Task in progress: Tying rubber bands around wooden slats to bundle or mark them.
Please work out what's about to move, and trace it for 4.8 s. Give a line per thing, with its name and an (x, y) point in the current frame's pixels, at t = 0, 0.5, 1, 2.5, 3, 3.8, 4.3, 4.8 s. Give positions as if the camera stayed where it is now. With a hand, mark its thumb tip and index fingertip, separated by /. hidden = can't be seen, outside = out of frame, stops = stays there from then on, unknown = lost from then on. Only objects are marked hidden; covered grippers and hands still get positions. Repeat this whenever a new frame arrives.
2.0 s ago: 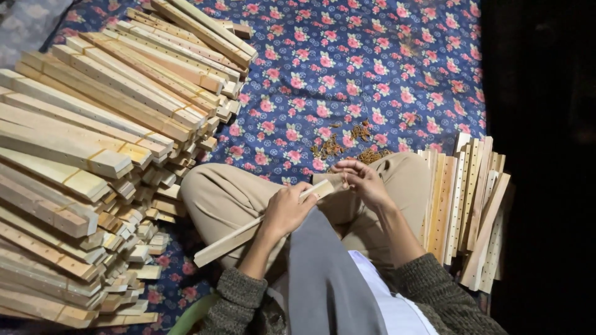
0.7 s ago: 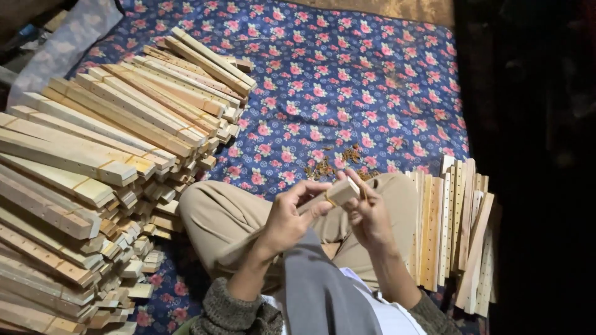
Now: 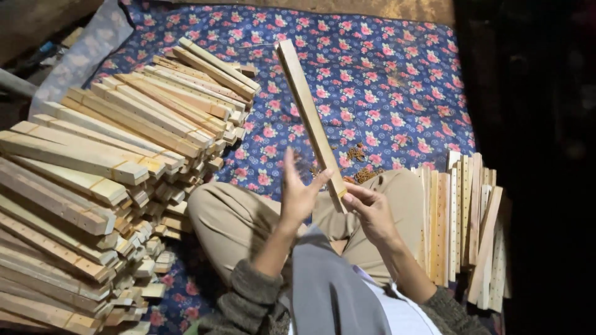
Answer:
pale wooden slat bundle: (312, 126) (314, 143) (317, 159) (279, 231) (279, 228) (280, 228) (276, 223) (299, 225)
yellow rubber band: (341, 194) hidden hidden (230, 254) (231, 251) (231, 251) (229, 272) (246, 263)
yellow rubber band: hidden hidden hidden hidden hidden (342, 193) (310, 188) (342, 203)
left hand: (334, 172)/(290, 150) (330, 189)/(320, 178) (326, 203)/(319, 190) (324, 202)/(320, 208) (324, 204)/(321, 209) (322, 207)/(323, 201) (305, 187)/(303, 185) (333, 206)/(336, 188)
right hand: (342, 195)/(343, 182) (319, 204)/(325, 214) (321, 221)/(318, 228) (332, 199)/(336, 190) (352, 178)/(352, 178) (337, 209)/(343, 181) (340, 230)/(342, 236) (371, 193)/(360, 172)

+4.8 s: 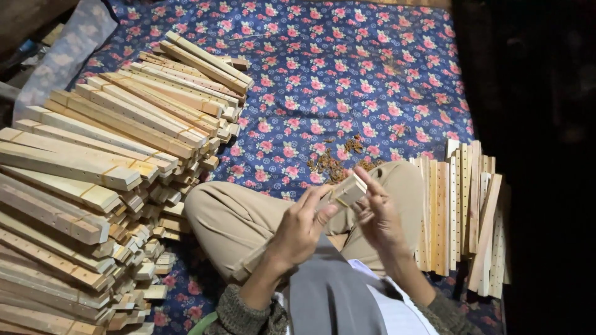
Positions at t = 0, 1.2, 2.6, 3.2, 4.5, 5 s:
pale wooden slat bundle: (298, 226) (324, 134) (336, 144) (326, 147) (119, 194) (51, 194)
yellow rubber band: (245, 268) (313, 78) (321, 66) (306, 72) hidden hidden
yellow rubber band: (342, 202) hidden hidden (348, 226) hidden hidden
left hand: (333, 207)/(335, 187) (345, 190)/(332, 182) (351, 202)/(345, 178) (352, 207)/(344, 175) (170, 250)/(120, 235) (93, 246)/(80, 222)
right hand: (372, 190)/(359, 168) (331, 205)/(330, 211) (355, 217)/(341, 224) (349, 240)/(341, 228) (177, 267)/(155, 234) (92, 246)/(100, 238)

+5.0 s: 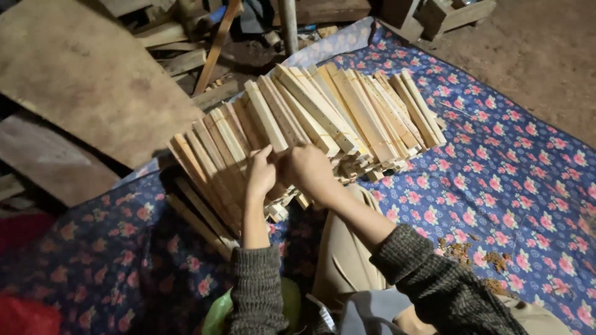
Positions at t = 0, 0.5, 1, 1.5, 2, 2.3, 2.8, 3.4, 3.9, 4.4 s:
pale wooden slat bundle: (265, 116) (265, 139) stops
tan drilled wooden slat bundle: hidden hidden hidden hidden outside outside (477, 310) (510, 275) (412, 251) (391, 254)
left hand: (269, 167)/(272, 146) (386, 223)/(389, 203) outside outside outside outside (496, 305)/(496, 300) (516, 275)/(514, 264) (422, 264)/(446, 237) (412, 262)/(431, 245)
right hand: (283, 169)/(289, 168) (370, 233)/(372, 227) outside outside outside outside outside (497, 282)/(514, 284) (487, 240)/(494, 225) (474, 250)/(456, 235)

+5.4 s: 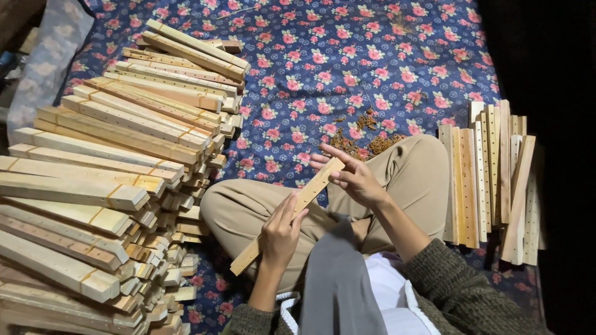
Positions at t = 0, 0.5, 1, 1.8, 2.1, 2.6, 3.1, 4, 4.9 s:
tan drilled wooden slat bundle: (287, 216) (287, 218) (289, 218) (289, 227) (288, 228) (283, 228) (282, 211) (259, 180) (308, 126)
yellow rubber band: hidden hidden hidden hidden (357, 142) (347, 177) (308, 184) (339, 196) hidden
left hand: (308, 211)/(297, 196) (307, 214)/(297, 198) (319, 215)/(293, 187) (325, 194)/(321, 202) (324, 195)/(320, 202) (331, 199)/(320, 204) (303, 178)/(300, 181) (343, 204)/(317, 192) (339, 178)/(330, 167)
right hand: (332, 174)/(323, 144) (339, 169)/(325, 148) (341, 169)/(328, 149) (353, 152)/(358, 150) (357, 143)/(359, 135) (352, 188)/(352, 157) (377, 252)/(374, 264) (345, 209)/(338, 184) (335, 187)/(335, 179)

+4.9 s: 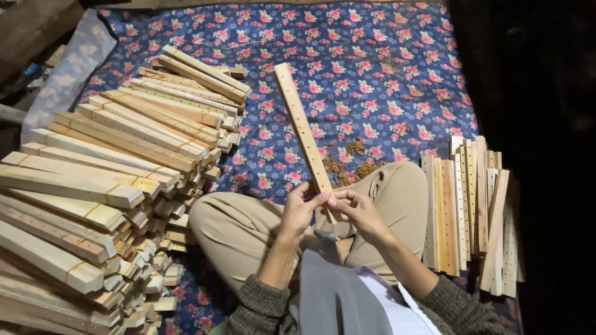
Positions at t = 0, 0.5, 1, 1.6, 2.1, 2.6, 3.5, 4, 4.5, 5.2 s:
tan drilled wooden slat bundle: (306, 144) (309, 164) (303, 204) (274, 237) (274, 230) (276, 230) (274, 235) (275, 238) (273, 241) (284, 217)
yellow rubber band: hidden hidden hidden hidden hidden (352, 157) (350, 157) (336, 193) (322, 206) (320, 193)
left hand: (332, 195)/(324, 184) (324, 172)/(303, 156) (302, 222)/(298, 188) (326, 210)/(316, 213) (322, 205)/(315, 206) (321, 205)/(313, 203) (315, 203)/(309, 201) (320, 212)/(315, 207) (318, 216)/(320, 211) (299, 195)/(308, 185)
right hand: (328, 203)/(329, 197) (311, 240)/(318, 224) (357, 165)/(357, 137) (349, 176)/(345, 181) (335, 164)/(339, 162) (351, 160)/(352, 154) (350, 155)/(349, 149) (335, 205)/(335, 173) (324, 222)/(315, 184) (378, 209)/(377, 186)

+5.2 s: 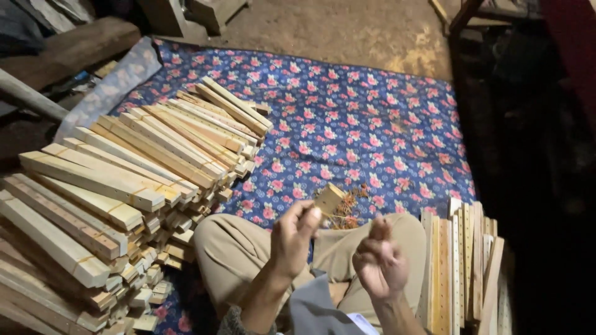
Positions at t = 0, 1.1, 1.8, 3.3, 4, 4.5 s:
tan drilled wooden slat bundle: (298, 233) (326, 150) (343, 167) (82, 194) hidden hidden
yellow rubber band: hidden (308, 89) (340, 100) hidden hidden hidden
yellow rubber band: (333, 217) (350, 220) hidden hidden hidden hidden
left hand: (316, 213)/(323, 208) (350, 209)/(338, 195) (351, 226)/(344, 214) (115, 192)/(101, 192) (439, 277)/(426, 252) (441, 276)/(413, 263)
right hand: (385, 242)/(387, 219) (350, 226)/(353, 206) (336, 240)/(337, 241) (129, 211)/(116, 191) (421, 263)/(422, 253) (427, 277)/(425, 274)

